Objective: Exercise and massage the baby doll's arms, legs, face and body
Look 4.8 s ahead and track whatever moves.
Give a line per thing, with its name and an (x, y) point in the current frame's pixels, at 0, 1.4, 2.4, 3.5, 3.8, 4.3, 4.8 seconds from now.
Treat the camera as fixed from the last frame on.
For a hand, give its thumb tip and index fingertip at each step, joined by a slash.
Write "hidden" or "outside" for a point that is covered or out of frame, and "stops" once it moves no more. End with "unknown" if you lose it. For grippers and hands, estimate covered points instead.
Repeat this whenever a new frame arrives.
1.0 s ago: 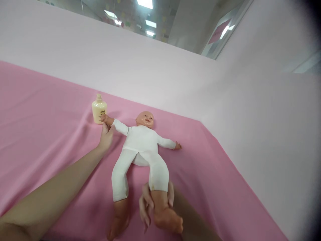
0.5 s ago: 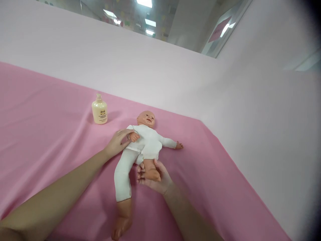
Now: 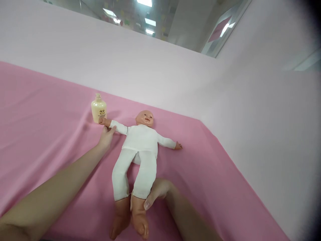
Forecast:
left hand: (116, 125)/(113, 124) (117, 125)/(115, 123) (125, 131)/(122, 127) (128, 134)/(128, 128) (119, 127)/(117, 122) (131, 140)/(134, 132) (127, 133)/(128, 128)
right hand: (148, 213)/(135, 210) (152, 216)/(137, 206) (158, 180)/(145, 191) (156, 173)/(141, 187) unknown

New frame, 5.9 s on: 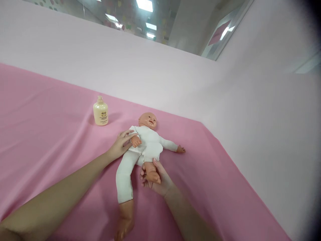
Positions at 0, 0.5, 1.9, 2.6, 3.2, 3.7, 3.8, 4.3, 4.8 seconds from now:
left hand: (132, 142)/(137, 135) (123, 130)/(121, 126) (120, 129)/(119, 126) (132, 141)/(136, 133) (118, 127)/(117, 125) (131, 140)/(134, 133) (132, 141)/(135, 135) (125, 131)/(123, 127) (127, 133)/(126, 127)

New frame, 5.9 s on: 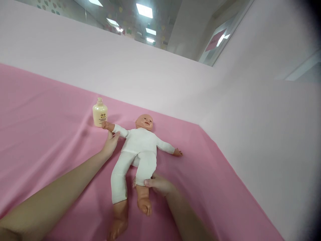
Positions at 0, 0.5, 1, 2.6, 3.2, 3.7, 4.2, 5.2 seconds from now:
left hand: (119, 132)/(117, 128) (130, 140)/(130, 133) (126, 135)/(125, 131) (115, 129)/(116, 127) (131, 144)/(135, 137) (123, 132)/(122, 129) (128, 137)/(127, 132) (125, 133)/(123, 130)
right hand: (143, 184)/(135, 183) (163, 154)/(152, 171) (158, 168)/(145, 187) unknown

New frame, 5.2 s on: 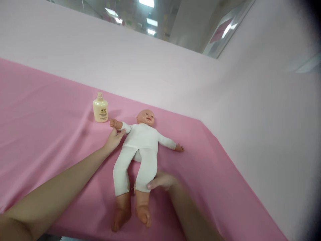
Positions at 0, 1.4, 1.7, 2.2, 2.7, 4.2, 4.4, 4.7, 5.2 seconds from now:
left hand: (126, 129)/(124, 125) (123, 126)/(122, 123) (128, 131)/(126, 124) (130, 135)/(130, 127) (127, 130)/(127, 127) (127, 130)/(126, 127) (128, 131)/(126, 127) (131, 137)/(131, 129) unknown
right hand: (147, 189)/(138, 187) (146, 192)/(135, 186) (153, 166)/(143, 178) (158, 155)/(145, 166) (153, 180)/(138, 187) (149, 187)/(139, 185) (170, 182)/(151, 192) (160, 156)/(149, 167) (147, 184)/(139, 183)

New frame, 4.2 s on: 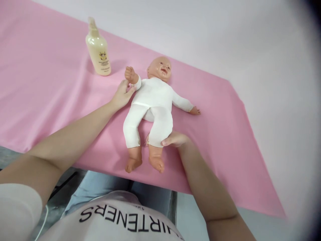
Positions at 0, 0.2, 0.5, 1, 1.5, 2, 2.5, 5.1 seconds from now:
left hand: (136, 86)/(134, 82) (137, 88)/(135, 82) (142, 94)/(141, 85) unknown
right hand: (162, 145)/(150, 142) (187, 143)/(163, 149) (179, 116)/(163, 128) (160, 143)/(150, 141) (174, 124)/(156, 134) (172, 124)/(155, 135) unknown

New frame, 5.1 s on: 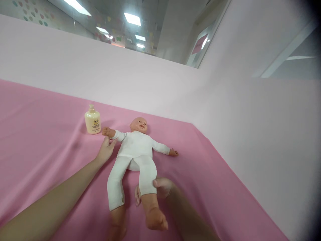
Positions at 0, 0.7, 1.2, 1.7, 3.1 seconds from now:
left hand: (117, 138)/(116, 136) (122, 143)/(123, 138) (117, 138)/(116, 135) (123, 146)/(127, 139) (123, 144)/(124, 138)

